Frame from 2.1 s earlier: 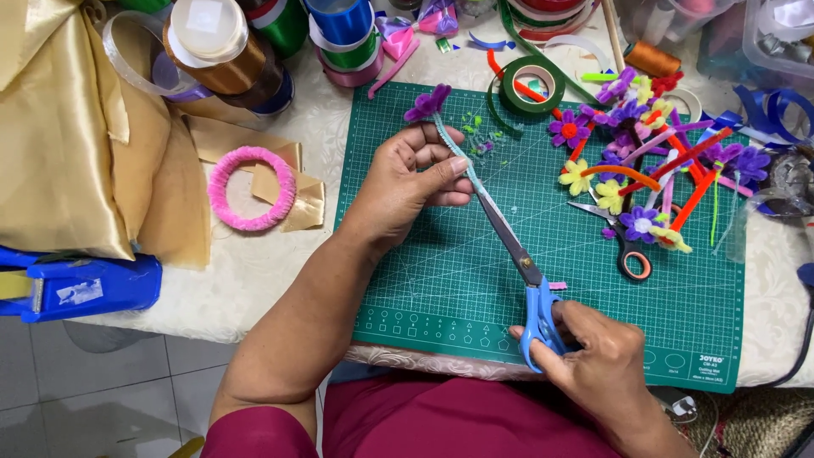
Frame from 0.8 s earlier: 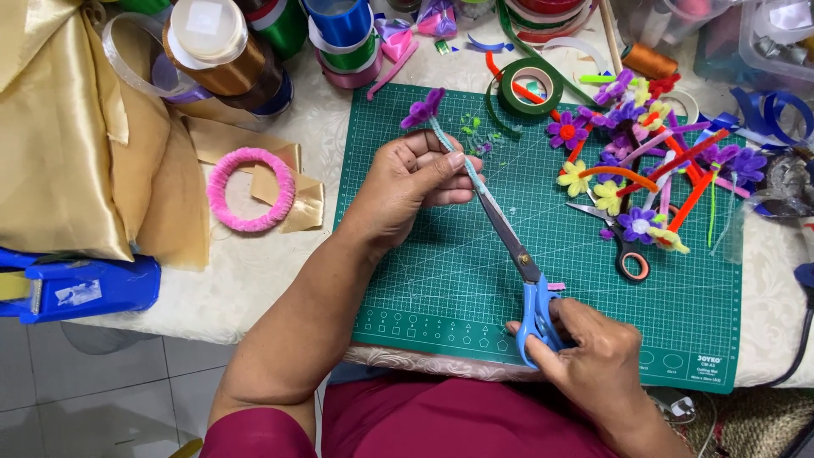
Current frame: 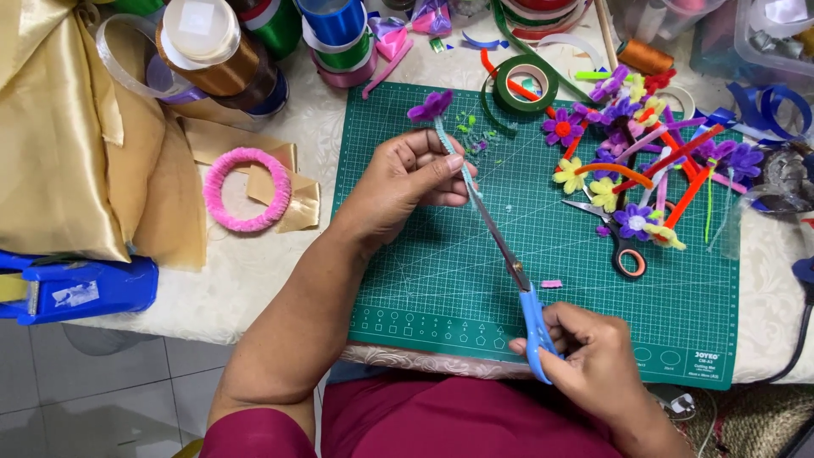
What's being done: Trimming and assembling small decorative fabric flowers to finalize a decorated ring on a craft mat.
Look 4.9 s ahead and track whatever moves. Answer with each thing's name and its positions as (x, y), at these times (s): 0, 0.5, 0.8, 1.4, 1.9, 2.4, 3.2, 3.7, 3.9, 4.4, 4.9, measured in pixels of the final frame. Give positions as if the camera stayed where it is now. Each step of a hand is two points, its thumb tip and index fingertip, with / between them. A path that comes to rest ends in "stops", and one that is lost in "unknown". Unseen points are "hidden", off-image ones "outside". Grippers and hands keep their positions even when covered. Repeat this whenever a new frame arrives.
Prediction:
purple pipe-cleaner flower with light blue stem: (441, 132) (438, 136) (438, 138) (440, 135) (445, 140) (450, 146) (450, 143) (457, 148) (456, 147) (472, 140) (483, 132)
large blue-handled scissors: (518, 271) (512, 275) (511, 270) (510, 267) (514, 274) (513, 272) (513, 268) (512, 266) (512, 263) (521, 260) (528, 251)
left hand: (461, 158)/(464, 159) (462, 161)/(463, 158) (464, 162)/(466, 159) (462, 159)/(468, 158) (458, 159)/(464, 149) (463, 166)/(465, 157) (458, 151)/(460, 151) (462, 160)/(467, 154) (462, 160)/(468, 149) (475, 172)/(475, 149) (489, 191)/(482, 144)
right hand: (512, 347)/(539, 350) (517, 360)/(531, 353) (516, 350)/(533, 352) (514, 347)/(531, 352) (514, 352)/(544, 358) (506, 351)/(537, 354) (509, 345)/(534, 352) (501, 339)/(536, 341) (501, 338)/(536, 341) (505, 331)/(541, 337) (507, 312)/(547, 322)

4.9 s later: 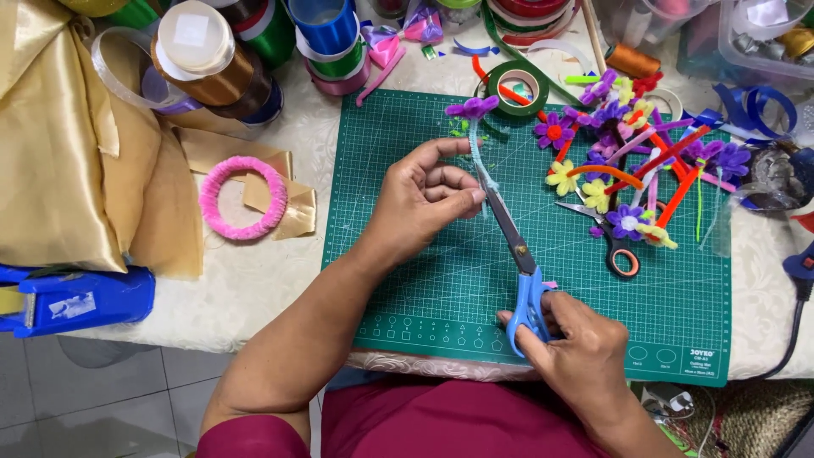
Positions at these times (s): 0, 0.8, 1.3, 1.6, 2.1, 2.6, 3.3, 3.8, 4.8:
purple pipe-cleaner flower with light blue stem: (474, 137) (463, 144) (456, 135) (460, 138) (461, 140) (460, 140) (445, 148) (436, 150) (443, 153)
left hand: (482, 195)/(474, 148) (475, 195)/(488, 198) (469, 188)/(488, 152) (472, 191)/(490, 154) (474, 193)/(495, 171) (476, 195)/(496, 167) (451, 159)/(449, 119) (441, 152)/(440, 131) (448, 157)/(447, 132)

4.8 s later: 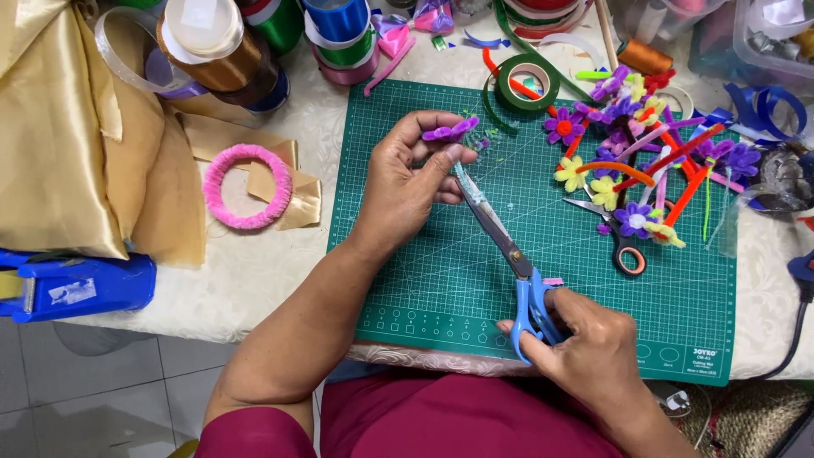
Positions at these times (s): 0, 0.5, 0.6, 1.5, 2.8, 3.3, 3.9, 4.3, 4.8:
large blue-handled scissors: (518, 260) (516, 262) (515, 262) (515, 254) (536, 243) stops
left hand: (459, 149)/(459, 124) (459, 148)/(461, 124) (460, 149)/(462, 124) (456, 146)/(459, 122) (457, 144)/(461, 135) (458, 142)/(462, 132) (461, 146)/(466, 132) stops
right hand: (501, 324)/(554, 331) (502, 334)/(544, 334) (502, 334)/(546, 335) (503, 319)/(551, 332) (525, 300)/(579, 312) (523, 300)/(578, 319) (523, 298)/(577, 318) stops

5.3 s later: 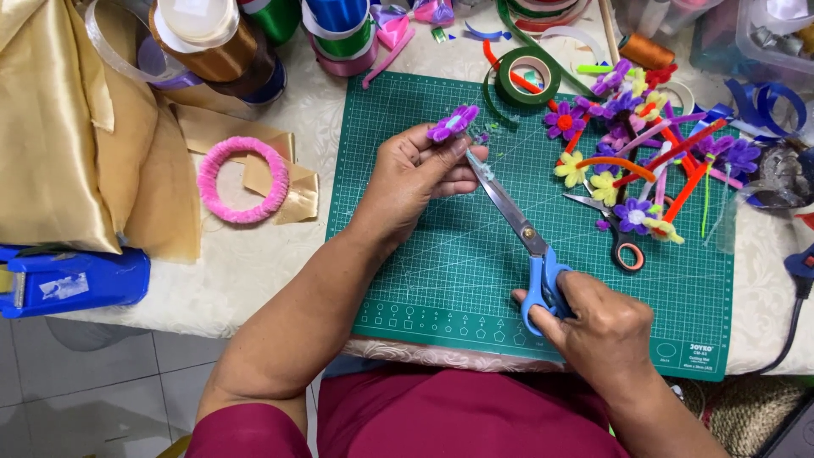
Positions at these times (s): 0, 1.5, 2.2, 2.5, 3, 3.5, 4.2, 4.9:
left hand: (466, 144)/(473, 134) (452, 135)/(448, 133) (458, 139)/(452, 138) (456, 137)/(453, 138) (458, 138)/(454, 140) (461, 143)/(455, 144) (459, 142)/(451, 142) (448, 132)/(445, 132)
right hand: (519, 292)/(572, 314) (513, 285)/(565, 308) (510, 285)/(561, 310) (509, 284)/(559, 308) (507, 283)/(559, 307) (510, 282)/(559, 303) (509, 284)/(560, 308) (507, 314)/(549, 322)

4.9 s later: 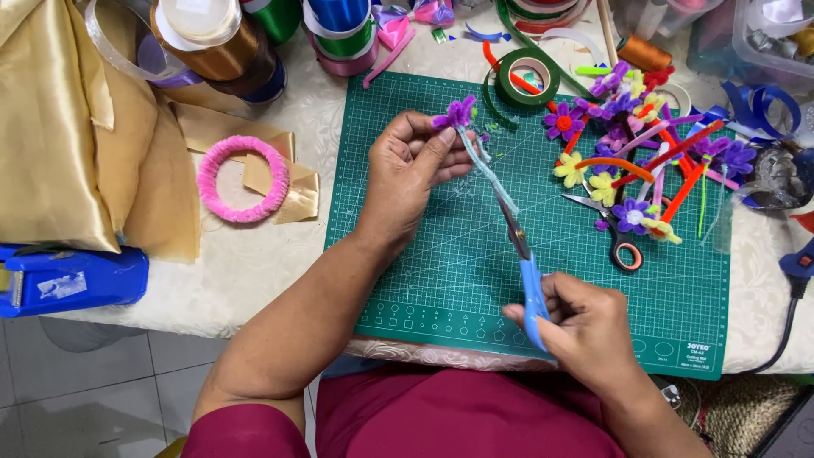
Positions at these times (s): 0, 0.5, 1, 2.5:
purple pipe-cleaner flower with light blue stem: (463, 136) (478, 157) (479, 178) (451, 118)
large blue-handled scissors: (519, 238) (530, 209) (490, 203) (512, 204)
left hand: (449, 132)/(446, 133) (472, 147)/(464, 137) (490, 174)/(464, 162) (461, 138)/(461, 137)
right hand: (507, 314)/(549, 322) (540, 279)/(525, 274) (481, 260)/(481, 257) (502, 259)/(489, 259)

